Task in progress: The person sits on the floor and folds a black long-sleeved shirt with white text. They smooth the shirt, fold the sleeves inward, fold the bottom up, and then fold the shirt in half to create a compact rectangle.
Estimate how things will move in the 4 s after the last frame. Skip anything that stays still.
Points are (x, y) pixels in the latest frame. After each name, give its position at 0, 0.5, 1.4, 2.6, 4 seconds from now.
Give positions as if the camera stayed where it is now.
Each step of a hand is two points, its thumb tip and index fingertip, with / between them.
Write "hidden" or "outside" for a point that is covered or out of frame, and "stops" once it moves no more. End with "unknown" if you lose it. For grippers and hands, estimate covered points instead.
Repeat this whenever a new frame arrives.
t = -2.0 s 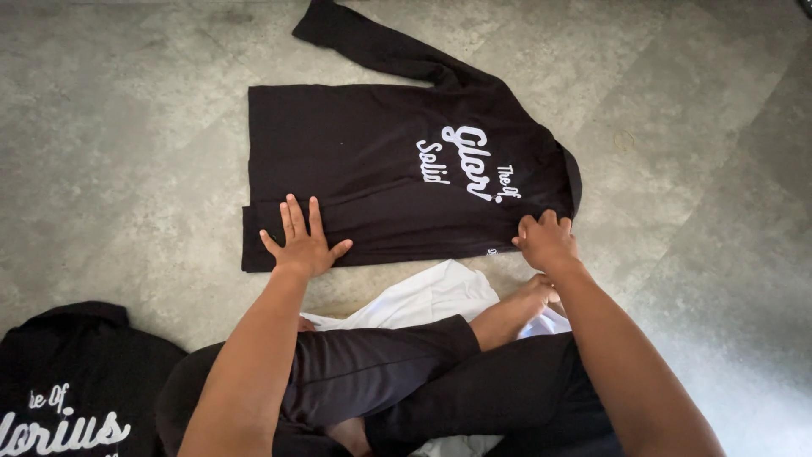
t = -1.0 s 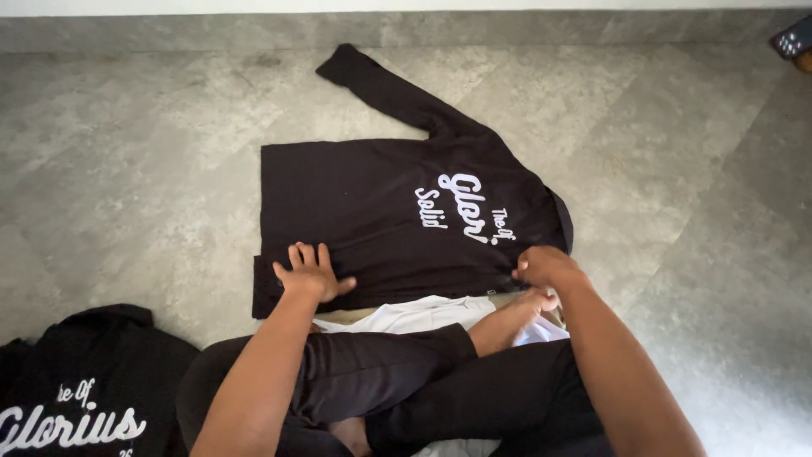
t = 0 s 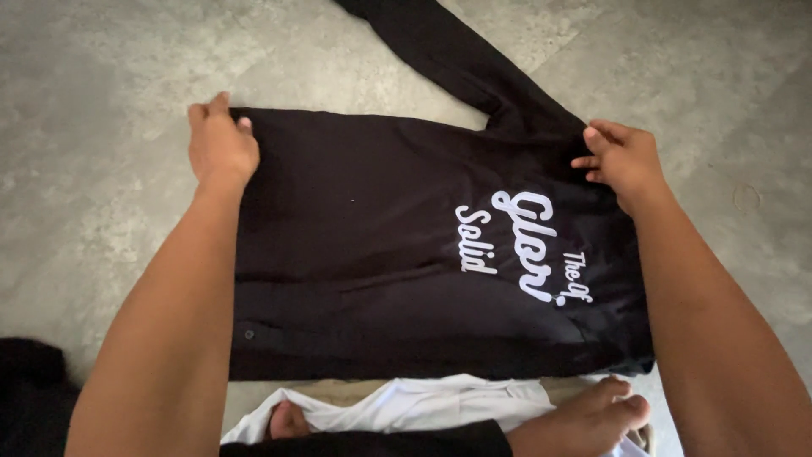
black long-sleeved shirt with white text: (434, 248) (432, 241) (434, 284) (435, 285) (427, 305)
left hand: (245, 123)/(225, 100) (215, 110)/(221, 99) (212, 231)/(223, 224) (228, 248)/(232, 230) (229, 266)/(244, 244)
right hand: (589, 131)/(593, 127) (607, 120)/(613, 123) (619, 243)/(611, 240) (511, 208)/(519, 187) (454, 261)/(477, 231)

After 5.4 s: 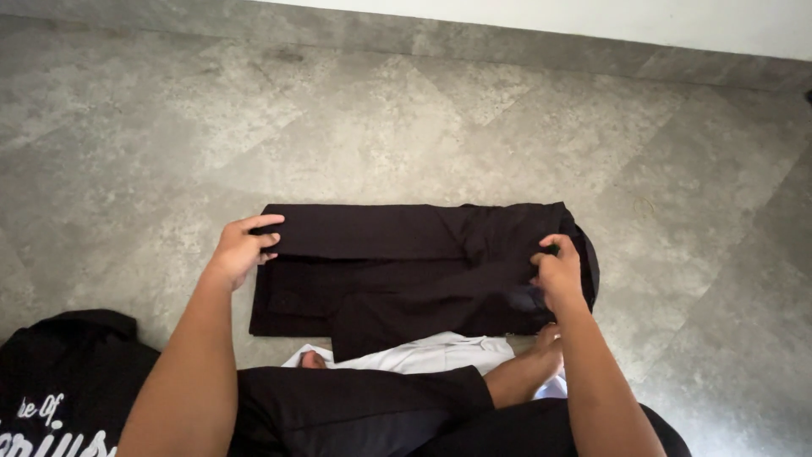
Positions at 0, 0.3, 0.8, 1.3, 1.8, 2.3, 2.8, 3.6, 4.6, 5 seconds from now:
left hand: (279, 237)/(283, 219) (274, 243)/(276, 221) (283, 240)/(281, 231) (291, 220)/(289, 203) (287, 227)/(282, 205) (290, 241)/(282, 202) (307, 228)/(287, 207) (344, 244)/(320, 211) (295, 226)/(285, 215) (281, 211)/(269, 221)
right hand: (536, 256)/(543, 246) (549, 273)/(534, 253) (534, 277)/(526, 261) (550, 233)/(554, 217) (561, 246)/(558, 227) (471, 272)/(472, 253) (478, 242)/(481, 224) (468, 248)/(471, 221) (499, 239)/(539, 218) (499, 240)/(538, 218)

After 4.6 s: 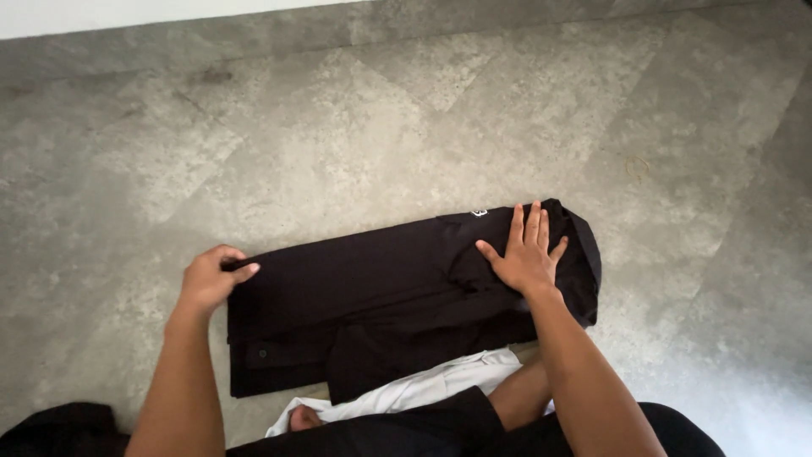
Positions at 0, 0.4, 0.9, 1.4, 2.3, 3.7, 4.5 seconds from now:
left hand: (256, 267)/(244, 256) (238, 255)/(229, 265) (233, 257)/(213, 260) (237, 285)/(223, 284) (332, 295)/(303, 257) (341, 289)/(302, 247) (346, 301)/(322, 254)
right hand: (478, 241)/(519, 207) (478, 243)/(518, 207) (477, 244)/(517, 208) (480, 245)/(520, 211) (441, 269)/(448, 229) (480, 241)/(512, 204) (500, 295)/(507, 260)

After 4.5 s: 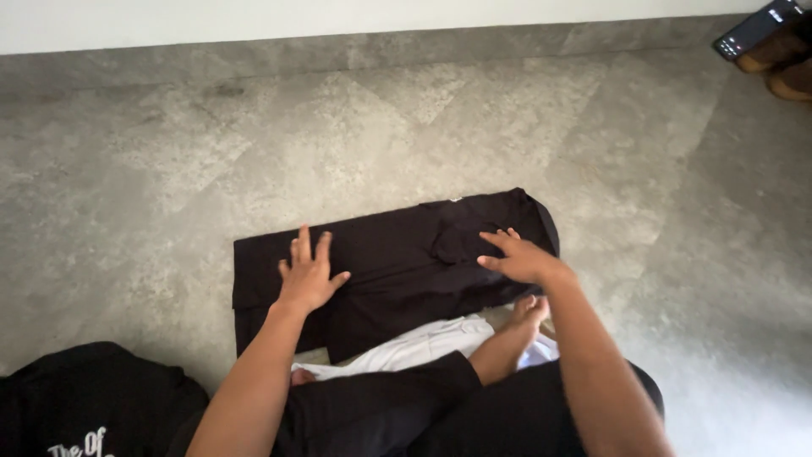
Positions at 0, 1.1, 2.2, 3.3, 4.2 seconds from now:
left hand: (347, 275)/(326, 235) (321, 279)/(313, 271) (258, 258)/(245, 251) (452, 262)/(427, 245) (430, 254)/(433, 269)
right hand: (478, 260)/(483, 236) (497, 258)/(498, 248) (450, 273)/(435, 249) (477, 244)/(479, 218) (476, 241)/(480, 218)

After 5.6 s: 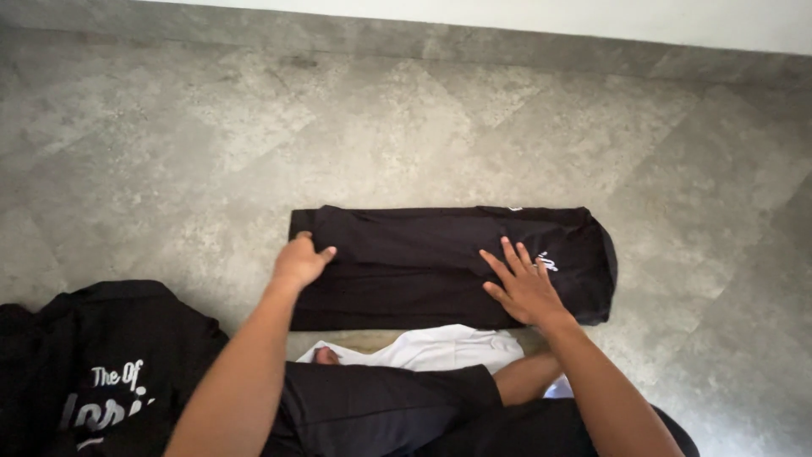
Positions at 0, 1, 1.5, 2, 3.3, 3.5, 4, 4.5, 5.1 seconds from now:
black long-sleeved shirt with white text: (450, 267) (477, 265) (481, 264) (483, 263) (506, 260) (515, 260) stops
left hand: (331, 248)/(306, 236) (351, 252)/(335, 236) (351, 251)/(337, 241) (352, 253)/(340, 242) (373, 250)/(361, 236) (376, 252)/(368, 246) (383, 258)/(355, 248) (385, 257)/(355, 241) (384, 253)/(360, 232)
right hand: (484, 283)/(481, 254) (542, 245)/(554, 224) (542, 246)/(570, 217) (554, 227)/(588, 214) (507, 243)/(534, 205) (517, 246)/(530, 207) (421, 261)/(425, 242) (420, 254)/(419, 240) (402, 262)/(404, 245)

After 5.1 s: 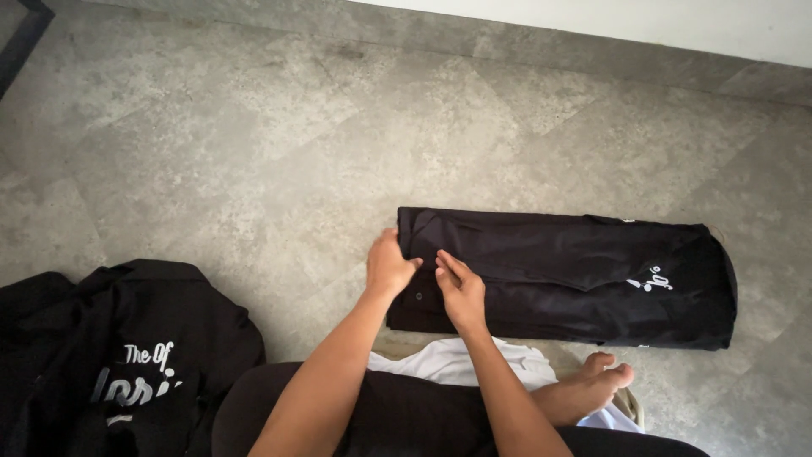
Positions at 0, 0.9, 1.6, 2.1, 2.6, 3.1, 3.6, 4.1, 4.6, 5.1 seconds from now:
black long-sleeved shirt with white text: (561, 278) (563, 277) (542, 276) (545, 279) (550, 280) (556, 279) (563, 278) stops
left hand: (421, 259)/(397, 235) (423, 261)/(409, 232) (423, 260)/(419, 225) (437, 292)/(440, 240) (427, 282)/(423, 245) (436, 282)/(429, 279) (450, 271)/(451, 238) (449, 269)/(452, 235) (474, 255)/(462, 225) (482, 239)/(469, 209)
right hand: (439, 270)/(441, 252) (435, 273)/(438, 253) (446, 260)/(436, 247) (443, 262)/(446, 257) (445, 265)/(452, 255) (454, 268)/(462, 257) (460, 270)/(483, 241) (451, 269)/(458, 240) stops

